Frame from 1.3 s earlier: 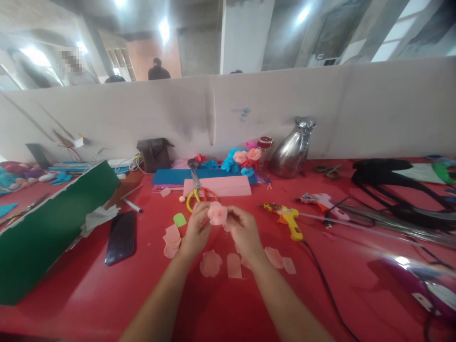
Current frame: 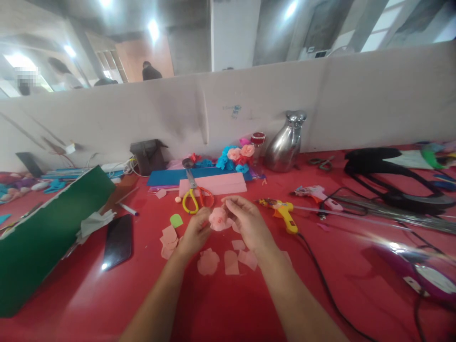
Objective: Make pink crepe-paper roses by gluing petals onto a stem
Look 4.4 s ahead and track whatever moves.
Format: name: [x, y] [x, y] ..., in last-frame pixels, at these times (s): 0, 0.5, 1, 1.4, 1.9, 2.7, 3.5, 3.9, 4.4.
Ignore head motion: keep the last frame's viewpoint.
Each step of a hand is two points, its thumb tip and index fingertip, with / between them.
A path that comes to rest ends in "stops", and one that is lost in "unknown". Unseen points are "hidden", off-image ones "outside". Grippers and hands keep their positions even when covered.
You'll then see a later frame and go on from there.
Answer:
pink crepe-paper rose on a stem: [219, 219] [208, 215] [203, 209] [208, 210] [207, 202] [205, 206] [207, 201] stops
left hand: [216, 221]/[218, 225] [208, 217]/[209, 223] [208, 213]/[209, 211] [212, 216]/[215, 213] [209, 211]/[211, 207] [208, 213]/[207, 210] [208, 211]/[210, 207] [209, 210]/[212, 207] [213, 212]/[216, 210]
right hand: [228, 200]/[225, 203] [228, 199]/[226, 203] [210, 217]/[205, 214] [215, 216]/[208, 212] [209, 214]/[206, 214] [207, 216]/[204, 214] [212, 212]/[212, 212] [213, 212]/[213, 211] [216, 210]/[214, 211]

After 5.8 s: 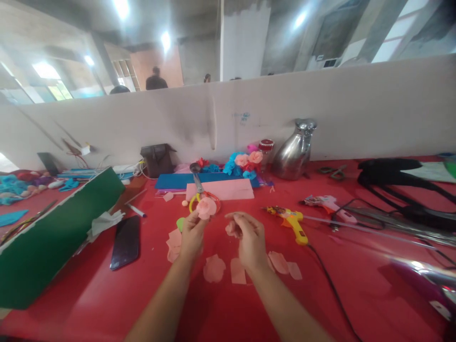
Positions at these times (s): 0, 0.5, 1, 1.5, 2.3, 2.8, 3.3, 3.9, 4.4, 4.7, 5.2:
pink crepe-paper rose on a stem: [206, 208] [206, 209] [208, 219] [212, 210] [187, 203] [165, 200] [213, 215] [214, 211] [213, 207] [214, 218] [189, 223]
left hand: [209, 214]/[211, 215] [213, 217]/[210, 214] [212, 228]/[209, 224] [216, 216]/[219, 217] [198, 207]/[195, 207] [179, 200]/[179, 201] [212, 222]/[213, 223] [217, 217]/[218, 219] [214, 215]/[217, 215] [216, 223]/[217, 218] [195, 218]/[201, 219]
right hand: [235, 215]/[227, 218] [214, 222]/[211, 218] [212, 228]/[208, 225] [215, 221]/[211, 218] [216, 225]/[212, 227] [225, 222]/[223, 226] [225, 221]/[222, 204] [215, 223]/[210, 226] [213, 225]/[208, 224] [215, 226]/[210, 227] [227, 218]/[220, 217]

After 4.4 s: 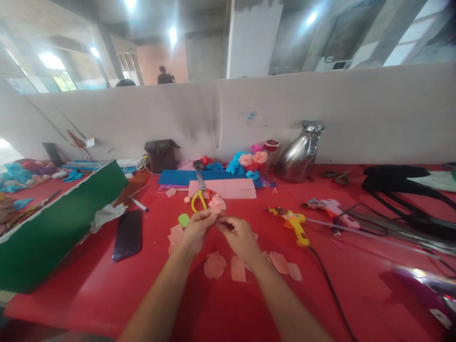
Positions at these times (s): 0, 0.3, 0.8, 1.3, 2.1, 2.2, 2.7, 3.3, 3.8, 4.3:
pink crepe-paper rose on a stem: [217, 205] [217, 216] [193, 220] [220, 227] [189, 198] [185, 198] [209, 213] [215, 214] [213, 214] [219, 218]
left hand: [218, 213]/[220, 213] [220, 221]/[220, 216] [200, 214]/[205, 217] [220, 222]/[218, 231] [198, 202]/[195, 202] [196, 201]/[194, 201] [210, 215]/[212, 209] [217, 217]/[218, 211] [218, 216]/[220, 213] [219, 218]/[223, 214]
right hand: [216, 222]/[211, 222] [218, 224]/[213, 225] [230, 216]/[223, 215] [221, 223]/[213, 224] [227, 220]/[223, 221] [230, 216]/[228, 217] [228, 211]/[225, 210] [226, 215]/[225, 218] [232, 211]/[230, 219] [236, 208]/[234, 215]

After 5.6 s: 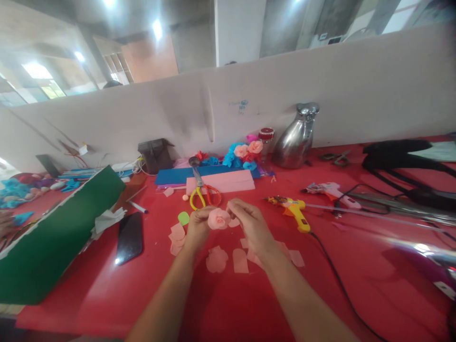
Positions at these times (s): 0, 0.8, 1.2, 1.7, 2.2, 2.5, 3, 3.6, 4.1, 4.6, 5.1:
pink crepe-paper rose on a stem: [219, 219] [213, 213] [216, 215] [203, 200] [213, 203] [212, 198] [222, 202] [223, 204] [217, 203] [217, 206] [215, 208]
left hand: [221, 218]/[225, 218] [219, 214]/[220, 214] [210, 213]/[216, 208] [212, 207]/[212, 207] [216, 208]/[219, 206] [215, 207]/[219, 212] [223, 213]/[228, 212] [222, 215]/[228, 216] [219, 213]/[223, 210] [221, 215]/[224, 211] [216, 211]/[220, 214]
right hand: [230, 202]/[230, 216] [224, 209]/[225, 215] [229, 207]/[227, 208] [230, 203]/[229, 208] [228, 204]/[227, 209] [225, 209]/[224, 206] [226, 211]/[224, 206] [227, 215]/[221, 210] [224, 220]/[218, 213] [227, 218]/[223, 214] [232, 211]/[227, 213]

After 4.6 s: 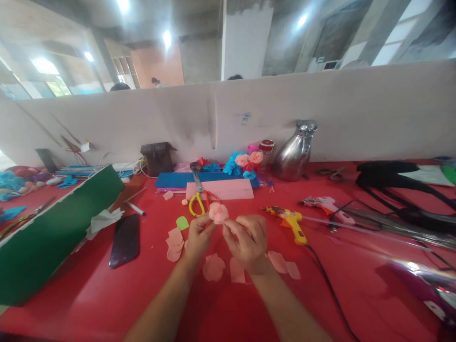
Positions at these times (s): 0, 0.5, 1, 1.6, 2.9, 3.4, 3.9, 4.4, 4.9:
right hand: [228, 225]/[224, 221] [233, 218]/[228, 220] [233, 215]/[232, 227] [232, 212]/[231, 222] [228, 213]/[228, 226] [227, 214]/[226, 223] [228, 214]/[228, 219] [234, 210]/[230, 215] [228, 212]/[228, 220]

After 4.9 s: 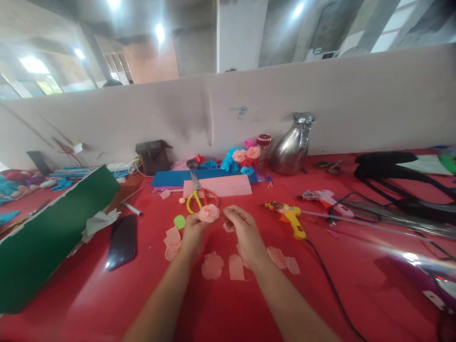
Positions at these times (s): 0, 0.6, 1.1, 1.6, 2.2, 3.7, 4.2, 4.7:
pink crepe-paper rose on a stem: [209, 214] [207, 213] [206, 213] [203, 211] [202, 203] [212, 212] [208, 203] [219, 208]
left hand: [217, 218]/[216, 215] [212, 217]/[213, 212] [211, 215]/[211, 212] [206, 213]/[207, 210] [211, 213]/[210, 210] [211, 217]/[215, 215] [212, 210]/[212, 218] [212, 215]/[217, 217]
right hand: [225, 209]/[225, 218] [215, 215]/[214, 219] [214, 218]/[214, 221] [208, 224]/[210, 227] [216, 217]/[216, 216] [219, 216]/[220, 210] [225, 214]/[226, 205] [225, 210]/[225, 202]

